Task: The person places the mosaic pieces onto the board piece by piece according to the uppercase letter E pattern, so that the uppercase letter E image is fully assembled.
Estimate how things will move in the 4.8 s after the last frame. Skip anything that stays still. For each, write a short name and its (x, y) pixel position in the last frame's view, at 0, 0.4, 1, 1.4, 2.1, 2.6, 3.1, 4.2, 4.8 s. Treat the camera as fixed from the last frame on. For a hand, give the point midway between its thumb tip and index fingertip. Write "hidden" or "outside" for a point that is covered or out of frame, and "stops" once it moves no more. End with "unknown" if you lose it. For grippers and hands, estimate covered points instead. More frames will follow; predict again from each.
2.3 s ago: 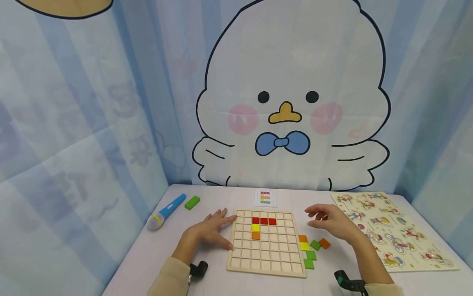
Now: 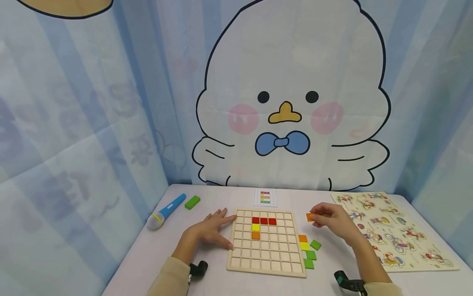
orange square tile: (310, 217) (296, 218) (278, 221) (269, 229) (265, 235) stops
right hand: (311, 214) (297, 216) (279, 220) (270, 228) (266, 234) (266, 231) (278, 218) (300, 232) (302, 235)

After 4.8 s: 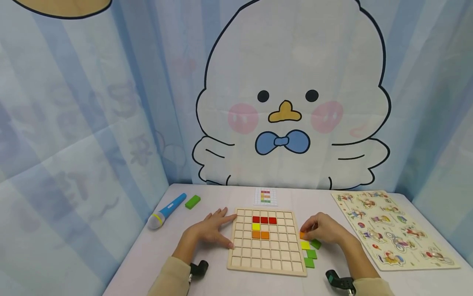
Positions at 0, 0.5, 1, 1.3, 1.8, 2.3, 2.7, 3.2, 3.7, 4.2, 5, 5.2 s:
orange square tile: (304, 235) (305, 232) (301, 223) (295, 216) (286, 215) (278, 223) (275, 232) (273, 235) stops
right hand: (302, 234) (304, 230) (300, 219) (295, 213) (286, 215) (279, 222) (275, 230) (274, 234) (274, 231) (288, 220) (303, 235) (304, 239)

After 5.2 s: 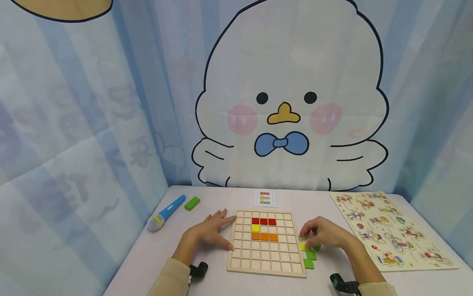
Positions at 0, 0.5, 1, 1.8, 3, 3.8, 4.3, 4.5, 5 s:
yellow square tile: (304, 246) (304, 243) (304, 241) (289, 222) (256, 244) stops
right hand: (303, 240) (304, 242) (303, 240) (289, 220) (256, 242) (267, 227) (285, 220) (293, 220) (305, 228)

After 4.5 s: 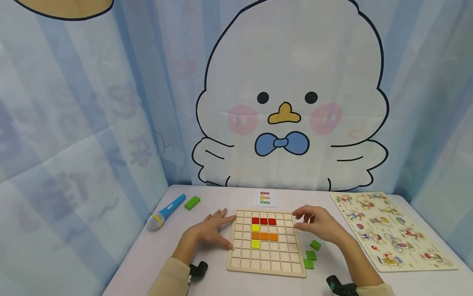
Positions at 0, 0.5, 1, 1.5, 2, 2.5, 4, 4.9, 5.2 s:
green square tile: (316, 245) (316, 245) (314, 245) (314, 243) (312, 238) (312, 237) (279, 222) (259, 241) (256, 247)
right hand: (294, 219) (305, 228) (314, 241) (315, 243) (313, 237) (313, 236) (279, 223) (258, 241) (257, 248)

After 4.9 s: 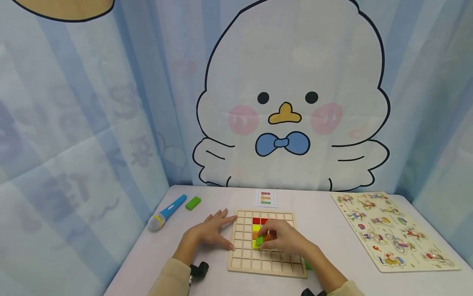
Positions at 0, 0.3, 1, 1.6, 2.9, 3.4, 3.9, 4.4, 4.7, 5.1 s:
green square tile: (259, 241) (256, 248) (255, 252) stops
green square tile: (312, 255) (312, 255) (312, 255) (312, 255) (312, 255) (312, 255) (312, 254) (312, 250) (311, 245) (308, 237)
right hand: (259, 241) (257, 248) (257, 254) (259, 249) (308, 240) (312, 251) (312, 252) (312, 250) (311, 244) (308, 234)

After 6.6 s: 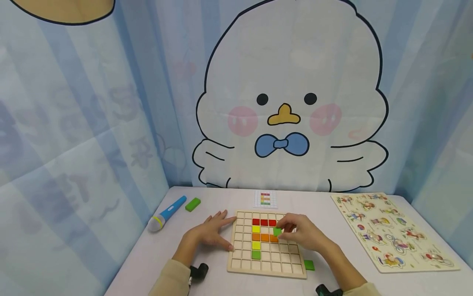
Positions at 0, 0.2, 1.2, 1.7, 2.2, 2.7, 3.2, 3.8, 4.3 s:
green square tile: (278, 232) (272, 238) (266, 254) stops
right hand: (278, 232) (273, 237) (266, 254) (266, 254) (266, 256) (281, 235) (300, 233) (312, 256) (310, 260)

